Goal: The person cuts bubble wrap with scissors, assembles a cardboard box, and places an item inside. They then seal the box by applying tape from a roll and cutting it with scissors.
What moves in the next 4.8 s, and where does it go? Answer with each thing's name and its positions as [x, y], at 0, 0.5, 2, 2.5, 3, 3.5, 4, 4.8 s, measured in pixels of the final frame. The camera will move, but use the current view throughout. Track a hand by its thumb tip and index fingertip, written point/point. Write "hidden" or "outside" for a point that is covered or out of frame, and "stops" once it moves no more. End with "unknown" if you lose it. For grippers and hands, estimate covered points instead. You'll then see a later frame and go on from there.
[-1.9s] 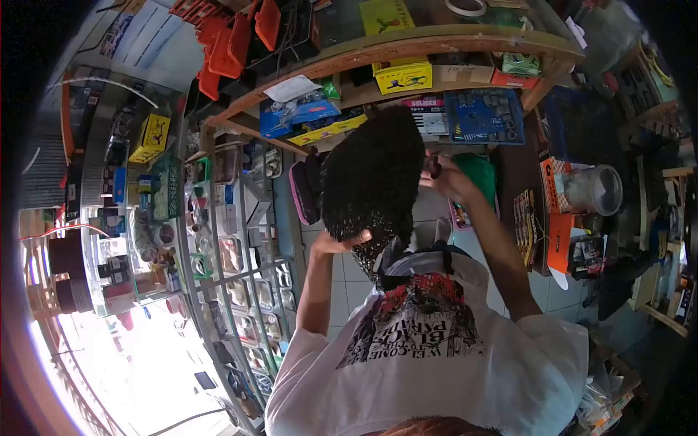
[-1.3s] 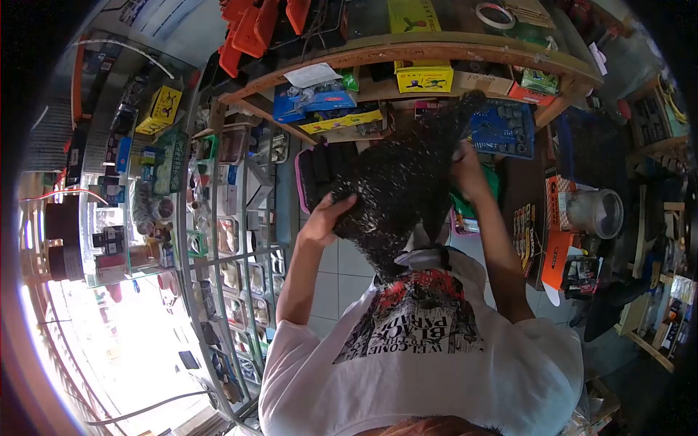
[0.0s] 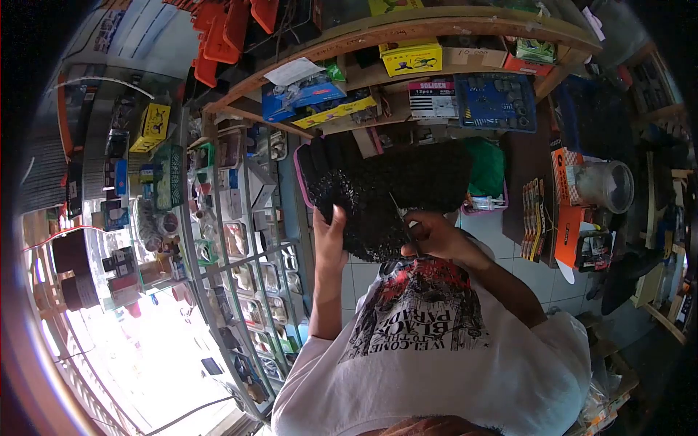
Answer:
black bubble wrap strip: [354, 210] [362, 208] [360, 221] [356, 234] [361, 246] [378, 256] [376, 276] [391, 266]
larger black bubble wrap sheet: [428, 177] [439, 177] [425, 181] [430, 197] [434, 204] [458, 232] [455, 240] [503, 263]
black-handled scissors: [406, 223] [409, 225] [423, 223] [422, 231] [427, 239] [525, 207] [501, 236] [552, 263]
left hand: [347, 205]/[337, 186] [379, 213]/[358, 188] [386, 251]/[382, 227] [376, 264]/[388, 255] [383, 279]/[389, 249] [390, 299]/[411, 273] [376, 325]/[393, 277] [363, 288]/[368, 271]
right hand: [402, 254]/[395, 230] [404, 257]/[400, 223] [431, 247]/[418, 242] [438, 260]/[424, 255] [444, 246]/[428, 255] [529, 252]/[508, 219] [475, 264]/[490, 228] [526, 289]/[547, 250]

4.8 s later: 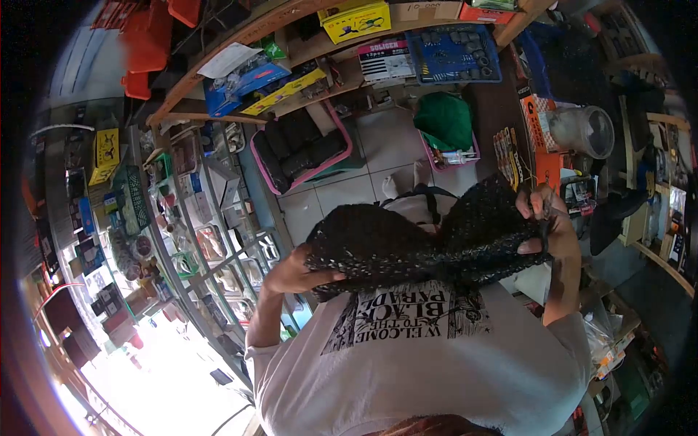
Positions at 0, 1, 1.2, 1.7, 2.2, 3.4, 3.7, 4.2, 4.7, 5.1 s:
black bubble wrap strip: [365, 249] [300, 138] [325, 118] [345, 124] [364, 119] [363, 70] [443, 34] outside outside outside
larger black bubble wrap sheet: [489, 231] [569, 114] [556, 74] [568, 60] [569, 58] [577, 58] stops
black-handled scissors: [542, 223] [612, 109] [632, 73] [622, 68] [564, 71] hidden hidden hidden hidden hidden
left hand: [341, 278]/[343, 259] [271, 178]/[265, 166] [305, 164]/[295, 147] [335, 158]/[328, 143] [351, 137]/[332, 114] [325, 131]/[313, 106] [401, 45]/[389, 30] unknown
right hand: [517, 253]/[534, 210] [591, 105]/[610, 94] [619, 56]/[635, 63] [610, 59]/[627, 73] [561, 68]/[569, 72] [558, 39]/[560, 42] [439, 139]/[418, 95] [516, 123]/[464, 78] outside outside

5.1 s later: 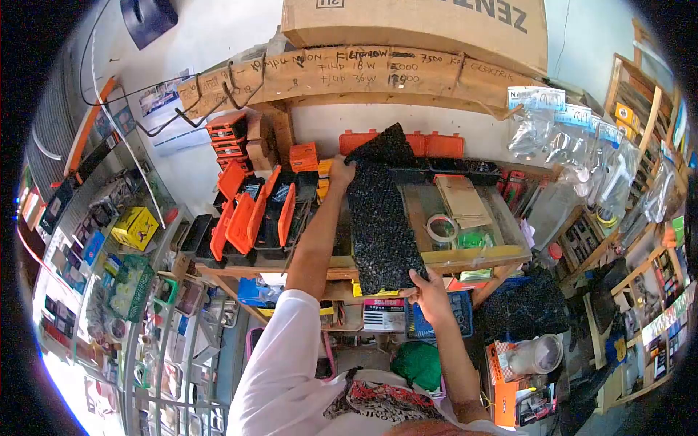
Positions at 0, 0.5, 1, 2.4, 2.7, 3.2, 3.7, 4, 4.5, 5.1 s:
black bubble wrap strip: [380, 216] [383, 227] [386, 204] [377, 189] [383, 194] [378, 201] stops
left hand: [354, 161]/[344, 155] [376, 167]/[384, 153] [369, 133]/[353, 132] [397, 249]/[400, 233] [395, 252]/[399, 232] [406, 280]/[405, 262] [370, 403]/[367, 393] [348, 435]/[347, 434] [337, 430]/[340, 431] [328, 425]/[330, 424]
right hand: [412, 271]/[411, 262] [416, 276]/[415, 267] [410, 272]/[412, 262] [429, 298]/[431, 290] [450, 341]/[449, 334] [460, 257]/[460, 247] [432, 236]/[436, 230] [433, 237]/[436, 232] [470, 203]/[482, 203] [475, 201]/[485, 198]

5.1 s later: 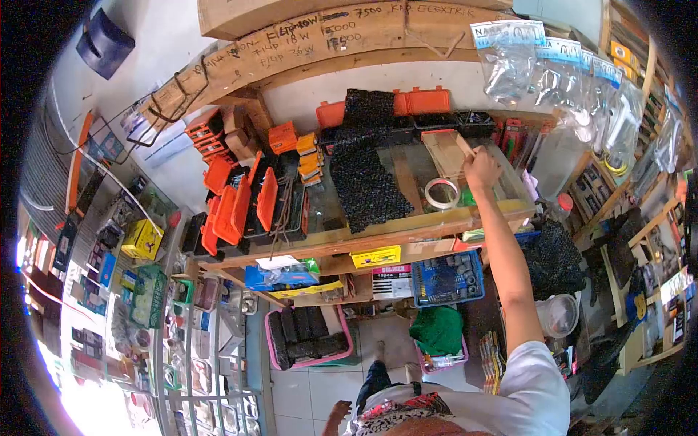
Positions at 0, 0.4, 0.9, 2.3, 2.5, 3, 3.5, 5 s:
small brown cardboard box: [450, 153] [471, 130] [431, 260] [428, 325] [433, 336] [457, 326] [454, 354] [505, 327]
left hand: [348, 400]/[350, 399] [340, 376]/[345, 376] [384, 305]/[363, 271] [400, 343]/[403, 348] [412, 348]/[411, 353] [383, 341]/[383, 338] [482, 227]/[479, 223] [498, 306]/[491, 270]
right hand: [467, 155]/[477, 151] [501, 147]/[506, 145] [489, 261]/[492, 252] [463, 325]/[469, 322] [462, 335]/[466, 333] [474, 336]/[476, 336] [475, 359]/[478, 358] [522, 336]/[526, 333]

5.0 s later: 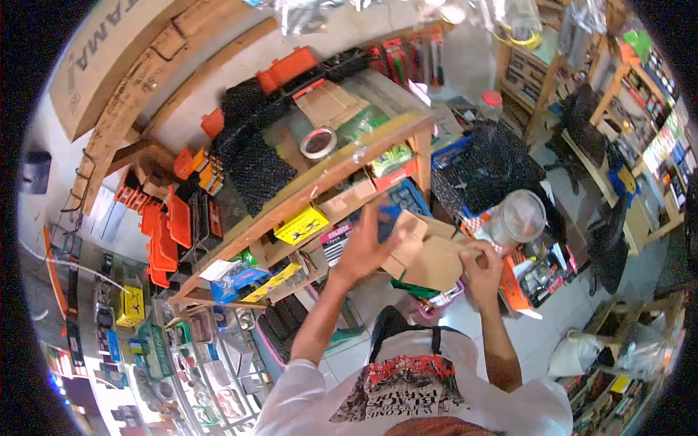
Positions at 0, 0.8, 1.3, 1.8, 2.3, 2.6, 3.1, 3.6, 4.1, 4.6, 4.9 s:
small brown cardboard box: [428, 252] [351, 297] [287, 348] [299, 326] [333, 321] [343, 335] [334, 353] [310, 312] [246, 253] [243, 173] [241, 176]
roll of tape: [318, 143] [318, 143] [318, 143] [318, 143] [318, 143] [318, 143] [318, 143] [318, 143] [318, 143] [314, 142] [281, 146]
left hand: [404, 232]/[383, 196] [356, 340]/[333, 316] [302, 383]/[239, 387] [307, 357]/[265, 344] [337, 352]/[303, 328] [345, 366]/[313, 344] [338, 383]/[305, 364] [303, 341]/[279, 320] [228, 266]/[215, 255] [236, 181]/[223, 173] [219, 193]/[205, 182]
right hand: [462, 255]/[466, 250] [380, 317]/[391, 275] [283, 338]/[275, 305] [303, 310]/[303, 302] [362, 318]/[347, 298] [369, 356]/[354, 305] [356, 352]/[326, 318] [331, 319]/[315, 292] [262, 254]/[251, 221] [312, 156]/[313, 149] [281, 164]/[281, 157]

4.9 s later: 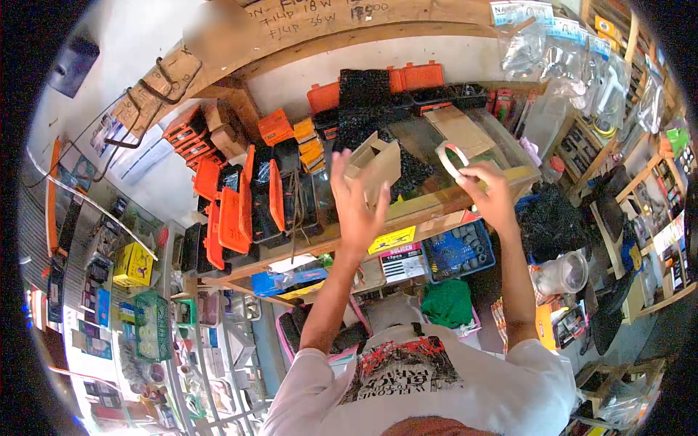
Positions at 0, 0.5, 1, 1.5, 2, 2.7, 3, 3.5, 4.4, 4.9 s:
black-handled scissors: hidden hidden hidden hidden hidden [526, 232] [523, 236] [539, 223] [509, 382] [503, 390]
roll of tape: [454, 161] [410, 232] [402, 294] [429, 340] [468, 351] [481, 368] [481, 368] [488, 374] [481, 399] [473, 404]
left hand: [381, 183]/[372, 165] [399, 244]/[396, 230] [386, 282]/[383, 280] [416, 322]/[409, 324] [455, 330]/[450, 332] [461, 349]/[458, 351] [461, 349]/[457, 351] [472, 355]/[468, 356] [479, 380]/[475, 377] [471, 385]/[466, 380]
right hand: [460, 181]/[462, 174] [418, 261]/[419, 253] [402, 315]/[409, 307] [434, 356]/[436, 357] [478, 361]/[473, 362] [530, 237]/[530, 228] [530, 238]/[529, 235] [543, 230]/[547, 218] [528, 384]/[509, 374] [521, 393]/[506, 383]

